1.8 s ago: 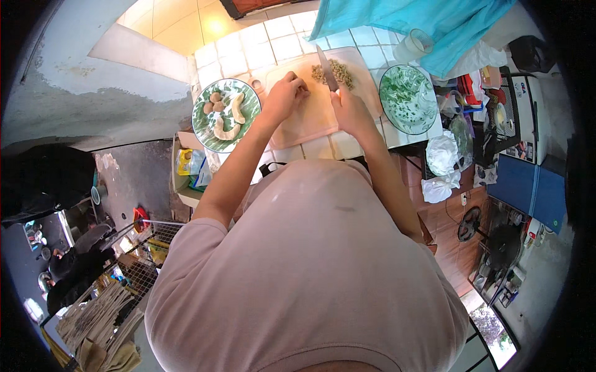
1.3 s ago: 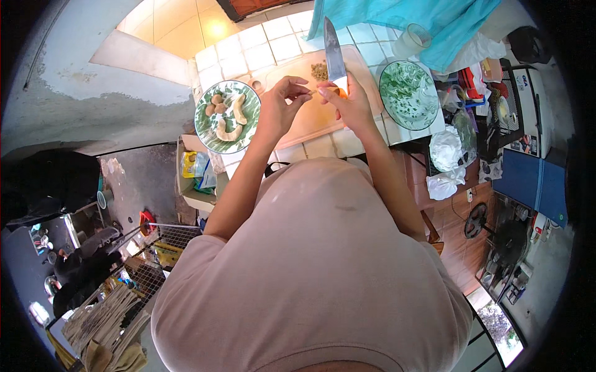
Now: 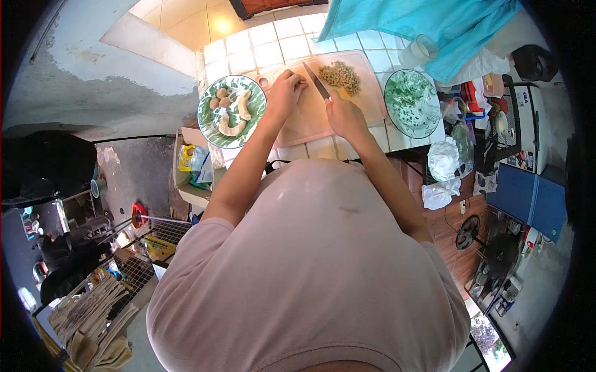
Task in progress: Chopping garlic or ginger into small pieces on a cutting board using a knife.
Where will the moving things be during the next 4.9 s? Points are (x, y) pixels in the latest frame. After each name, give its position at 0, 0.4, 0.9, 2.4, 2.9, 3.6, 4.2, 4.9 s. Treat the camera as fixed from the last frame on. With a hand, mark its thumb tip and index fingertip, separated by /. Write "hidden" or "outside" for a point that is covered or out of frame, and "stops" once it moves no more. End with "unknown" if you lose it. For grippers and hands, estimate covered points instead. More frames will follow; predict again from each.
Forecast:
kitchen knife with orange handle: (319, 86) (314, 90) (317, 88) (317, 92) (309, 95) (327, 98) (327, 80) (330, 91)
small brown slice of ginger: (304, 84) (305, 83) (306, 84) (299, 86) (297, 86) (302, 76) (294, 90) (285, 108)
left hand: (304, 83)/(304, 79) (303, 85)/(303, 81) (303, 86)/(304, 82) (298, 87)/(297, 81) (299, 87)/(295, 80) (302, 81)/(300, 73) (317, 124)/(312, 100) (288, 112)/(280, 109)
right hand: (327, 101)/(333, 100) (323, 105)/(329, 104) (327, 107)/(334, 107) (326, 110)/(332, 111) (320, 111)/(325, 112) (336, 115)/(339, 108) (333, 102)/(336, 93) (342, 107)/(343, 97)

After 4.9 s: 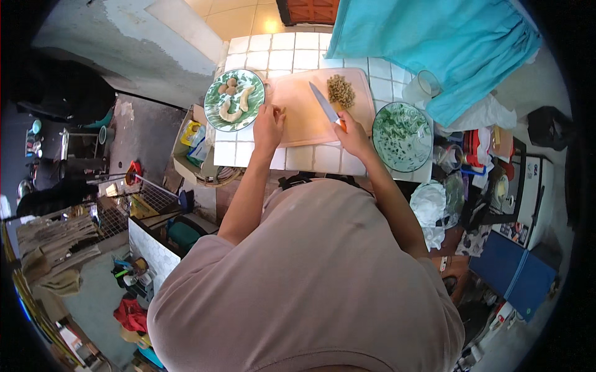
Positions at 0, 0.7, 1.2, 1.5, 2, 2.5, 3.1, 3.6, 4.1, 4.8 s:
kitchen knife with orange handle: (327, 107) (322, 103) (314, 98) (314, 100) (313, 102) (316, 102) (314, 105) (316, 105) (318, 106) (308, 108)
small brown slice of ginger: (282, 112) (301, 100) (304, 99) (306, 100) (304, 100) (303, 101) (303, 101) (303, 100) (302, 101) (279, 109)
left hand: (284, 116)/(278, 111) (301, 103)/(299, 100) stops
right hand: (334, 124)/(338, 116) (330, 118)/(333, 111) (329, 114)/(331, 111) (327, 117)/(329, 115) (329, 117)/(329, 114) (330, 118)/(334, 116) (331, 120)/(331, 118) (331, 118)/(334, 117) (331, 116)/(334, 117) (320, 123)/(324, 122)

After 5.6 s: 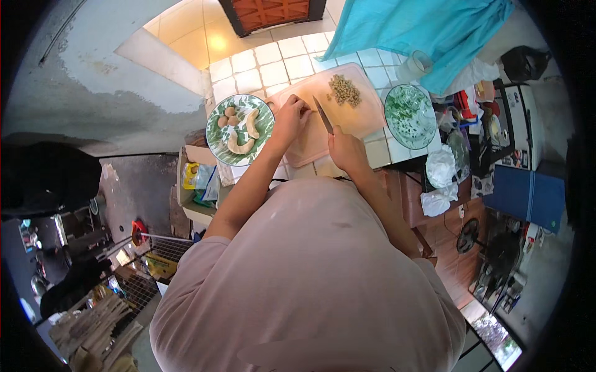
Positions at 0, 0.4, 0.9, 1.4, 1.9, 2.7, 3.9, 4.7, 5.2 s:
kitchen knife with orange handle: (324, 118) (323, 123) (353, 120) (349, 132) (337, 117) (329, 114) (341, 100) (367, 139) (412, 125)
small brown slice of ginger: (310, 111) (312, 110) (323, 97) (325, 94) hidden hidden hidden hidden hidden
round brown ginger piece: (233, 121) (233, 121) (233, 121) (233, 121) (233, 121) (231, 122) (304, 125) (266, 129) (242, 132)
left hand: (309, 112)/(307, 108) (311, 112)/(310, 108) (321, 98)/(320, 95) (320, 98)/(318, 87) (320, 122)/(309, 92) (241, 125)/(231, 119) (306, 129)/(307, 120) (257, 118)/(249, 107) (282, 157)/(256, 155)
right hand: (331, 135)/(337, 137) (328, 141)/(334, 142) (351, 135)/(356, 139) (348, 147)/(352, 154) (343, 133)/(344, 137) (337, 127)/(338, 131) (347, 119)/(351, 115) (368, 156)/(370, 155) (403, 146)/(414, 140)

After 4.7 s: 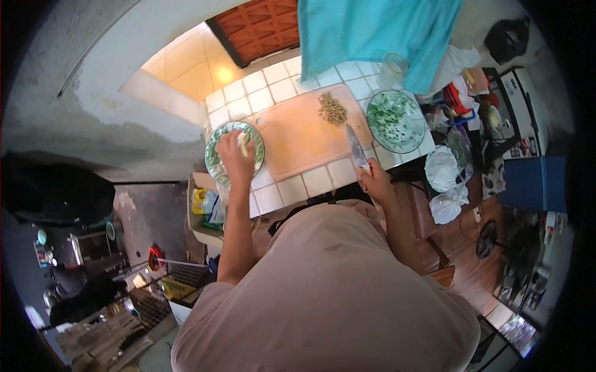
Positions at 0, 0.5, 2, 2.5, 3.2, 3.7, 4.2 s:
kitchen knife with orange handle: (358, 152) (400, 130) (385, 157) (387, 158) (375, 149) (383, 153) (375, 169)
pink cutting board: (310, 130) (307, 129) (301, 135) (316, 149) (314, 178) (314, 177) (315, 185)
pile of chopped pieces: (332, 109) (332, 109) (322, 111) (333, 123) (329, 154) (325, 147) (333, 154)
round brown ginger piece: (258, 150) (236, 155) stops
left hand: (249, 141)/(240, 131) (278, 177)/(255, 177) (280, 178)/(276, 179) (293, 200)/(291, 196) (284, 233)/(281, 224) (299, 231)/(292, 219) (301, 235)/(295, 219)
right hand: (360, 168)/(363, 166) (394, 153)/(405, 145) (396, 173)/(391, 151) (397, 174)/(393, 159) (382, 172)/(380, 160) (392, 174)/(393, 154) (380, 192)/(384, 169)

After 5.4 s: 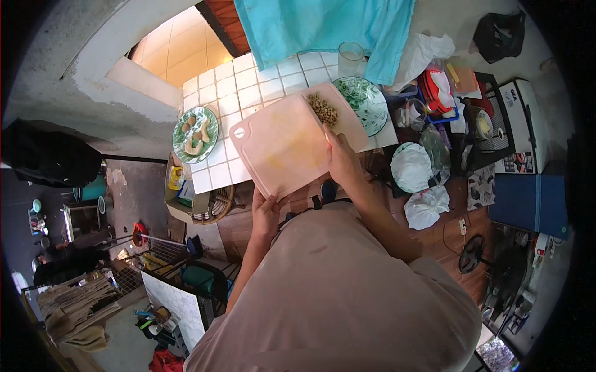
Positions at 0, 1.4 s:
kitchen knife with orange handle: (317, 118) (365, 107)
pile of chopped pieces: (323, 110) (355, 103)
left hand: (274, 190)/(269, 174) (262, 192)/(258, 177)
right hand: (329, 147)/(328, 125) (373, 134)/(372, 114)

